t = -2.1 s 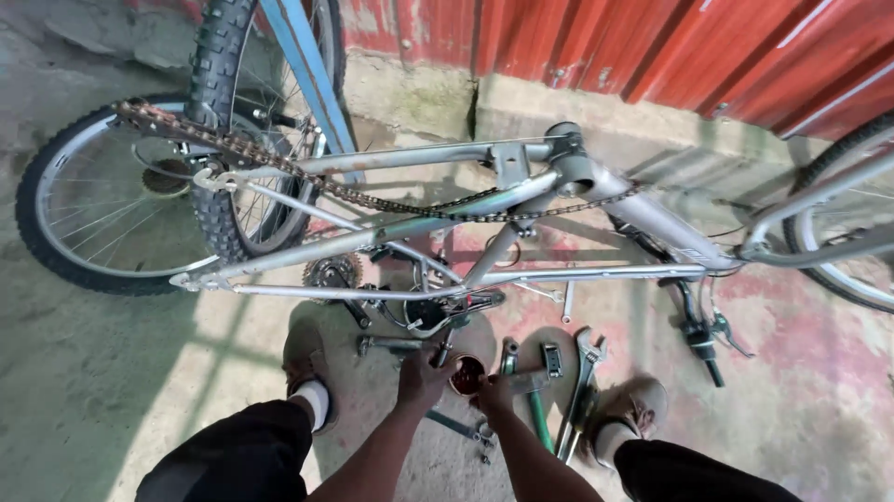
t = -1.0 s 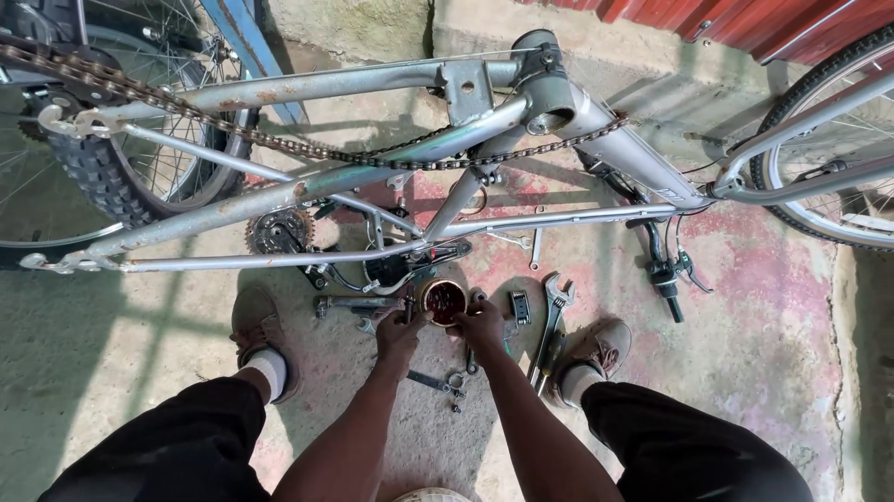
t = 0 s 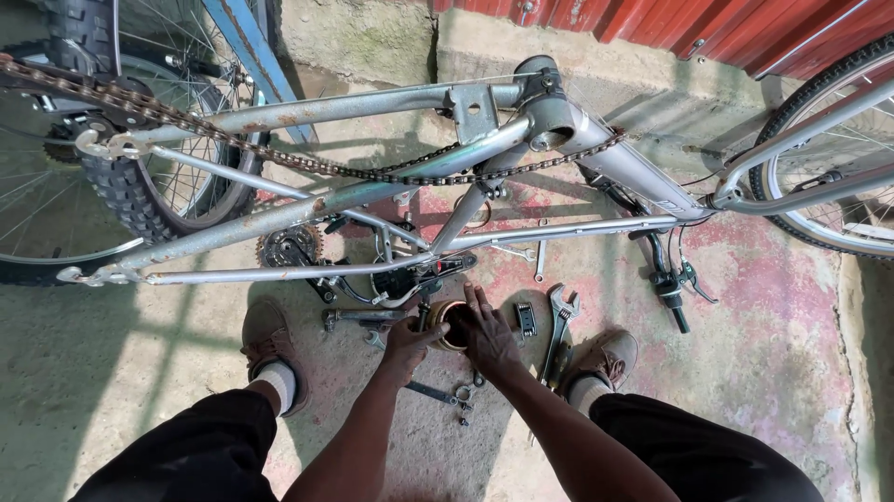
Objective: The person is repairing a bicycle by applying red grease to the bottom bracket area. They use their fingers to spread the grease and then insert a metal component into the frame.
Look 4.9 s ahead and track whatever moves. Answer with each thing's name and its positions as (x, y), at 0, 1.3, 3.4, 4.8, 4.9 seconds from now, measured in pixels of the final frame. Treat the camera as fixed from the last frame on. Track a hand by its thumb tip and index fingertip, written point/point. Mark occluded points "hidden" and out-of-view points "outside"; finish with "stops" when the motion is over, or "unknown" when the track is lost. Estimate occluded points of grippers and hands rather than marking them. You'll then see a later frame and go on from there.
small round tin of red grease: (451, 325) (452, 327) (429, 332) stops
dark metal bottom bracket spindle: (422, 317) (415, 319) hidden (467, 295) (471, 291)
left hand: (443, 324)/(431, 327) (429, 330)/(423, 340) (448, 326)/(440, 325) (464, 315)/(463, 276) (455, 308)/(458, 260)
right hand: (465, 345)/(454, 312) (439, 342)/(465, 308) (479, 293)/(495, 274) (497, 313)/(549, 232) (492, 322)/(559, 242)

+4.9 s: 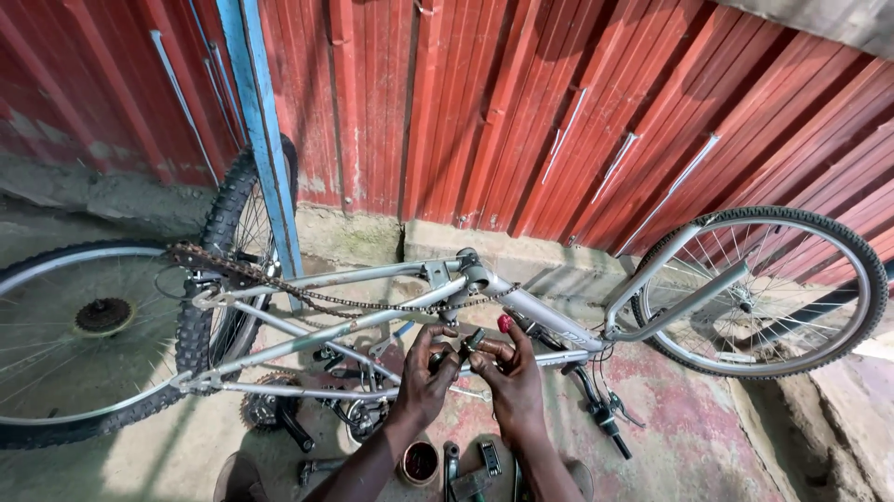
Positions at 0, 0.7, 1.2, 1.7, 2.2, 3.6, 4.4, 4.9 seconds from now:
dark metal bottom bracket spindle: (462, 350) (455, 358) (455, 363) (457, 365) (455, 366) (451, 369) (447, 370) (443, 361)
left hand: (455, 358)/(454, 337) (455, 362)/(456, 352) (449, 357)/(456, 360) (451, 362)/(459, 367) (446, 358)/(461, 367) (446, 357)/(463, 366) (437, 357)/(454, 369) (435, 355)/(451, 349)
right hand: (475, 361)/(506, 322) (469, 380)/(477, 346) (472, 381)/(470, 356) (476, 379)/(479, 344) (478, 381)/(480, 353) (486, 369)/(480, 349) (478, 378)/(469, 350) (449, 389)/(456, 356)

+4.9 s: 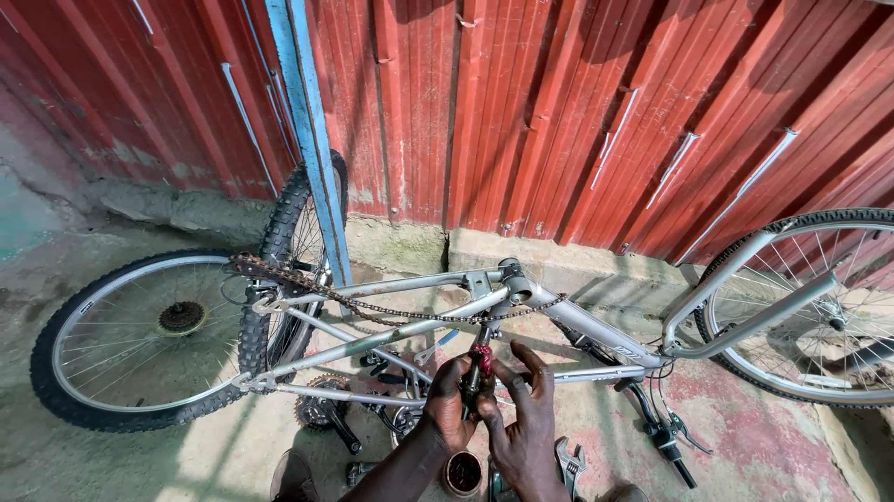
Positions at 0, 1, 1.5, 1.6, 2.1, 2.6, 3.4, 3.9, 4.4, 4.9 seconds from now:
dark metal bottom bracket spindle: (475, 370) (478, 370) (482, 367) (482, 364) (483, 361) (490, 366) (489, 365) (504, 363) (512, 359) (529, 345)
left hand: (467, 363)/(483, 358) (472, 363)/(477, 362) (480, 363)/(474, 366) (481, 363)/(474, 366) (488, 368)/(478, 369) (496, 376)/(483, 375) (481, 354)/(488, 363) (498, 364)/(483, 363) (484, 360)/(479, 367) (448, 337)/(462, 336)
right hand: (478, 398)/(486, 366) (481, 389)/(486, 358) (485, 385)/(494, 354) (489, 385)/(495, 360) (494, 389)/(492, 353) (518, 380)/(496, 354) (488, 408)/(532, 370) (495, 403)/(533, 374) (510, 392)/(543, 369) (537, 374)/(563, 357)

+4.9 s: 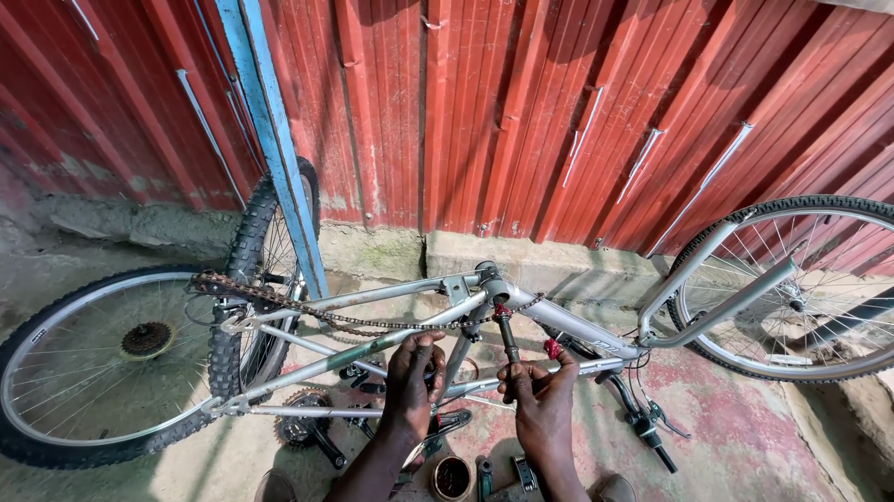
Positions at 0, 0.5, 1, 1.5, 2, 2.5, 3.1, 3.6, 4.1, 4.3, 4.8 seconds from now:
dark metal bottom bracket spindle: (508, 342) (511, 347) (494, 367) (493, 369) (492, 371) (500, 373) (500, 379) stops
left hand: (427, 339)/(441, 337) (446, 349)/(456, 348) (486, 375)/(488, 376) (488, 375)/(499, 368) (491, 379)/(501, 375) (496, 382)/(505, 383) (502, 382)/(521, 372) (498, 377)/(520, 369) (499, 377)/(520, 374) (501, 379)/(520, 388) (499, 384)/(515, 388)
right hand: (518, 370)/(542, 351) (529, 384)/(548, 363) (513, 402)/(538, 370) (511, 405)/(535, 374) (507, 410)/(534, 382) (509, 413)/(540, 389) (502, 423)/(550, 392) (499, 426)/(550, 386) (507, 421)/(549, 393) (509, 415)/(545, 391) (517, 407)/(513, 392)

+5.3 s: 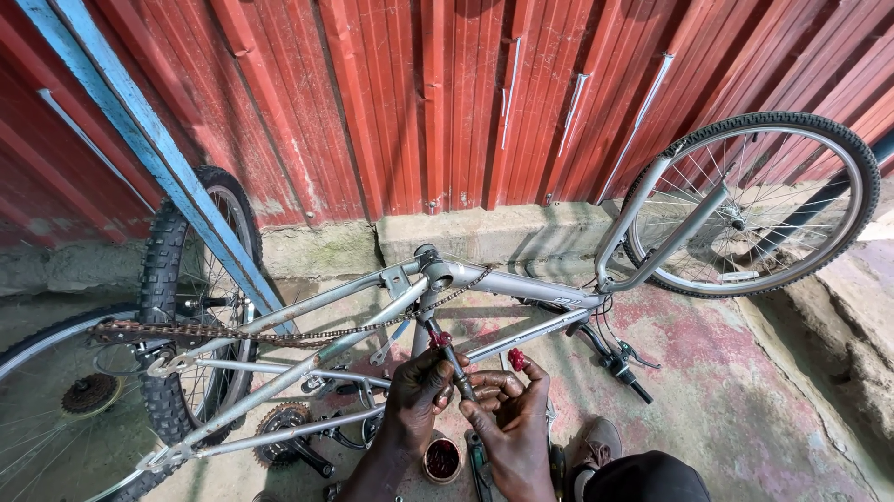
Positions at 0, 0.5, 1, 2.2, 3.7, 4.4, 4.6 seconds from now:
dark metal bottom bracket spindle: (454, 364) (456, 366) (452, 363) (448, 366) (466, 317) (457, 332) (442, 350)
thin metal bearing ring: hidden hidden (450, 346) (445, 345) (436, 353) (433, 353) hidden
left hand: (449, 367)/(463, 366) (452, 368)/(466, 366) (454, 360)/(465, 366) (449, 357)/(450, 373) (428, 352)/(436, 363) (436, 352)/(446, 375) (442, 354)/(462, 365)
right hand: (467, 406)/(513, 359) (478, 400)/(505, 366) (467, 409)/(518, 364) (466, 412)/(517, 364) (481, 340)/(500, 324) (473, 360)/(495, 339) (460, 380)/(483, 351)

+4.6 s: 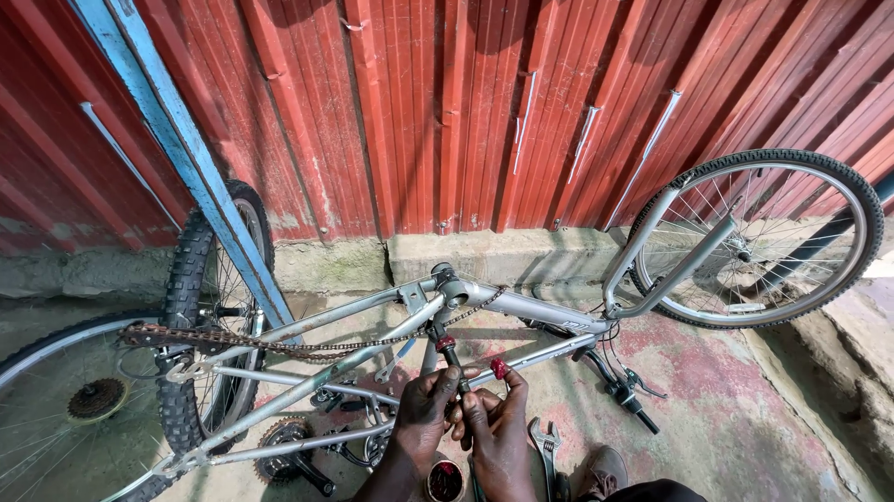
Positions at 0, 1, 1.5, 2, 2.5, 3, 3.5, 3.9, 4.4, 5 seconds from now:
dark metal bottom bracket spindle: (454, 367) (441, 372) (441, 372) (444, 375) (444, 376) (444, 376) (443, 376) (437, 373) (428, 369) (448, 363)
left hand: (454, 370)/(472, 383) (443, 377)/(455, 380) (444, 375)/(460, 391) (447, 378)/(460, 394) (447, 378)/(464, 392) (446, 379)/(463, 396) (446, 378)/(463, 395) (441, 376)/(455, 390) (432, 373)/(443, 386) (449, 365)/(467, 373)
right hand: (471, 397)/(494, 369) (439, 327)/(455, 315) (432, 326)/(441, 310) (434, 316)/(436, 311) (435, 330)/(468, 291) (445, 335)/(478, 316) (432, 322)/(456, 318) (486, 281)/(459, 317) (507, 289)/(478, 310) (463, 391)/(454, 412)

